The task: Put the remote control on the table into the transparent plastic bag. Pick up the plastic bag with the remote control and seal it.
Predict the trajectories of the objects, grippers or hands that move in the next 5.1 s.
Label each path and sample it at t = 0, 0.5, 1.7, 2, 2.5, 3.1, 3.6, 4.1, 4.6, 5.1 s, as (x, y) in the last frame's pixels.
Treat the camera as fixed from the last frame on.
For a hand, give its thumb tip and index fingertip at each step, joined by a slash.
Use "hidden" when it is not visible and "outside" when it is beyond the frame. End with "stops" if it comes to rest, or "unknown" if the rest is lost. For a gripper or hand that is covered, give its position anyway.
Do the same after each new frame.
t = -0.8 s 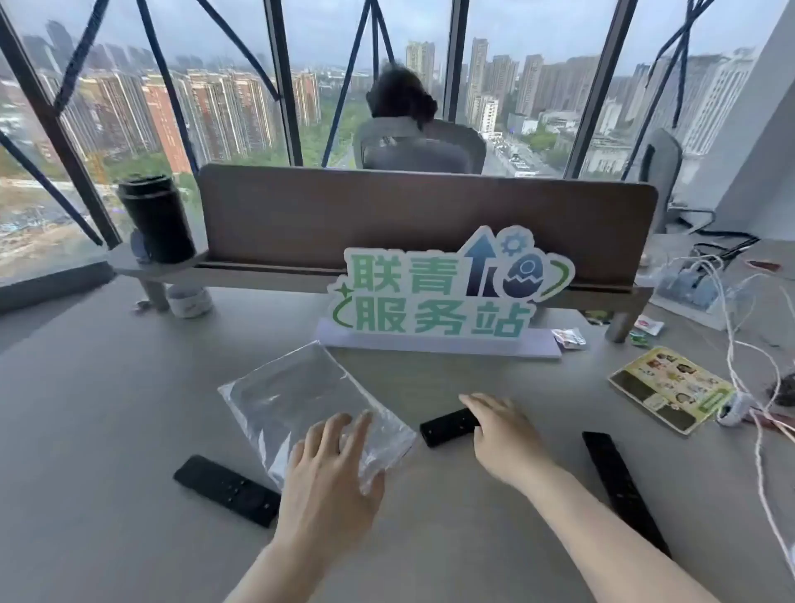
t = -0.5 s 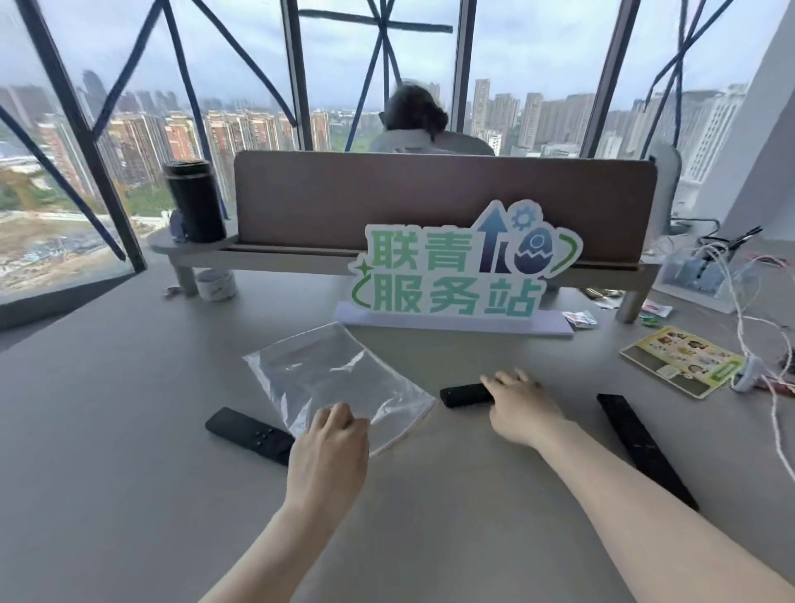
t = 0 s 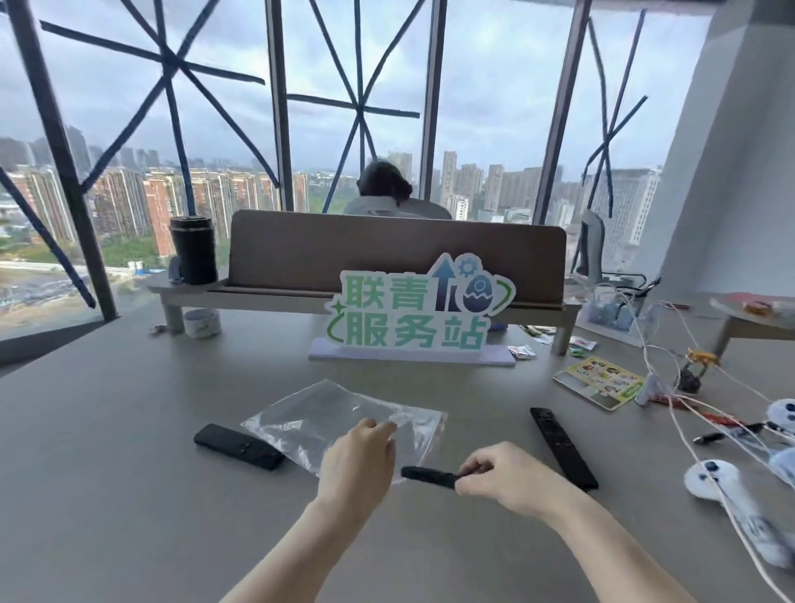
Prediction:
transparent plastic zip bag: (344, 429) (363, 446) (350, 453) (310, 384) (135, 381) (103, 494) (104, 510) (144, 486) (313, 438) (412, 425)
small black remote control: (445, 479) (400, 455) (372, 482) hidden hidden hidden hidden hidden hidden hidden
long black remote control: (563, 446) (557, 443) (392, 466) hidden hidden hidden hidden hidden hidden hidden
black remote control: (240, 446) (240, 446) (240, 446) (240, 446) (249, 447) (287, 434) hidden hidden hidden hidden
left hand: (387, 436)/(398, 426) (397, 452)/(412, 444) (361, 428)/(370, 441) (284, 306)/(300, 311) (111, 288)/(121, 288) (127, 420)/(128, 445) (121, 459)/(120, 486) (53, 516)/(82, 463) (222, 310)/(233, 300) (318, 343)/(320, 344)
right hand: (457, 491)/(464, 494) (554, 463)/(545, 453) (472, 498)/(455, 495) (435, 460)/(422, 453) (266, 456)/(285, 427) (305, 447)/(313, 457) (200, 491)/(216, 478) (245, 432)/(230, 425) (389, 303)/(404, 326) (480, 329)/(485, 345)

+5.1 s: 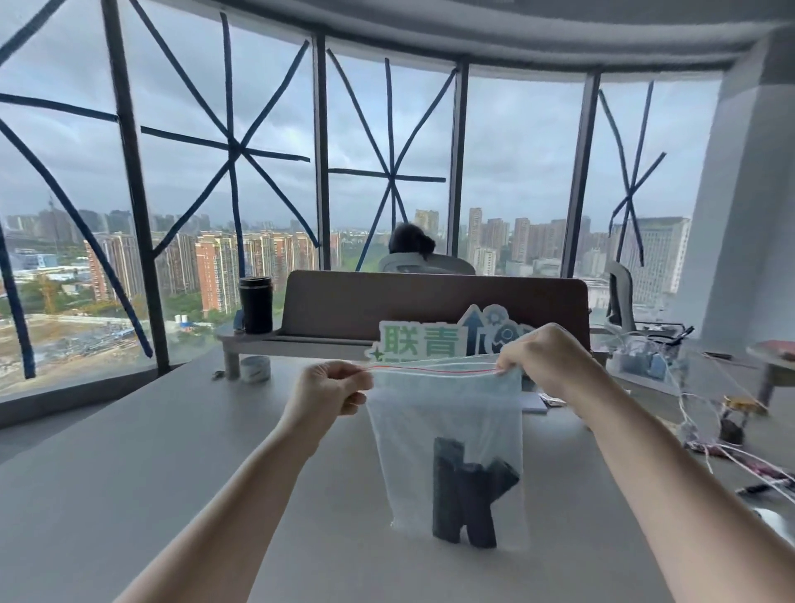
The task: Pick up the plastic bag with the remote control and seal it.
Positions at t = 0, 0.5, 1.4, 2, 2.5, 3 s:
transparent plastic zip bag: (450, 450) (489, 467) (433, 449) (390, 425) (363, 444) (311, 367)
left hand: (370, 378)/(372, 380) (441, 358)/(443, 362) (433, 343)/(435, 350) (356, 323)/(362, 331) (304, 342)/(313, 340) (260, 323)/(264, 320)
right hand: (504, 367)/(508, 380) (446, 357)/(456, 359) (443, 344)/(446, 353) (463, 362)/(467, 375) (461, 369)/(461, 384) (369, 315)/(361, 325)

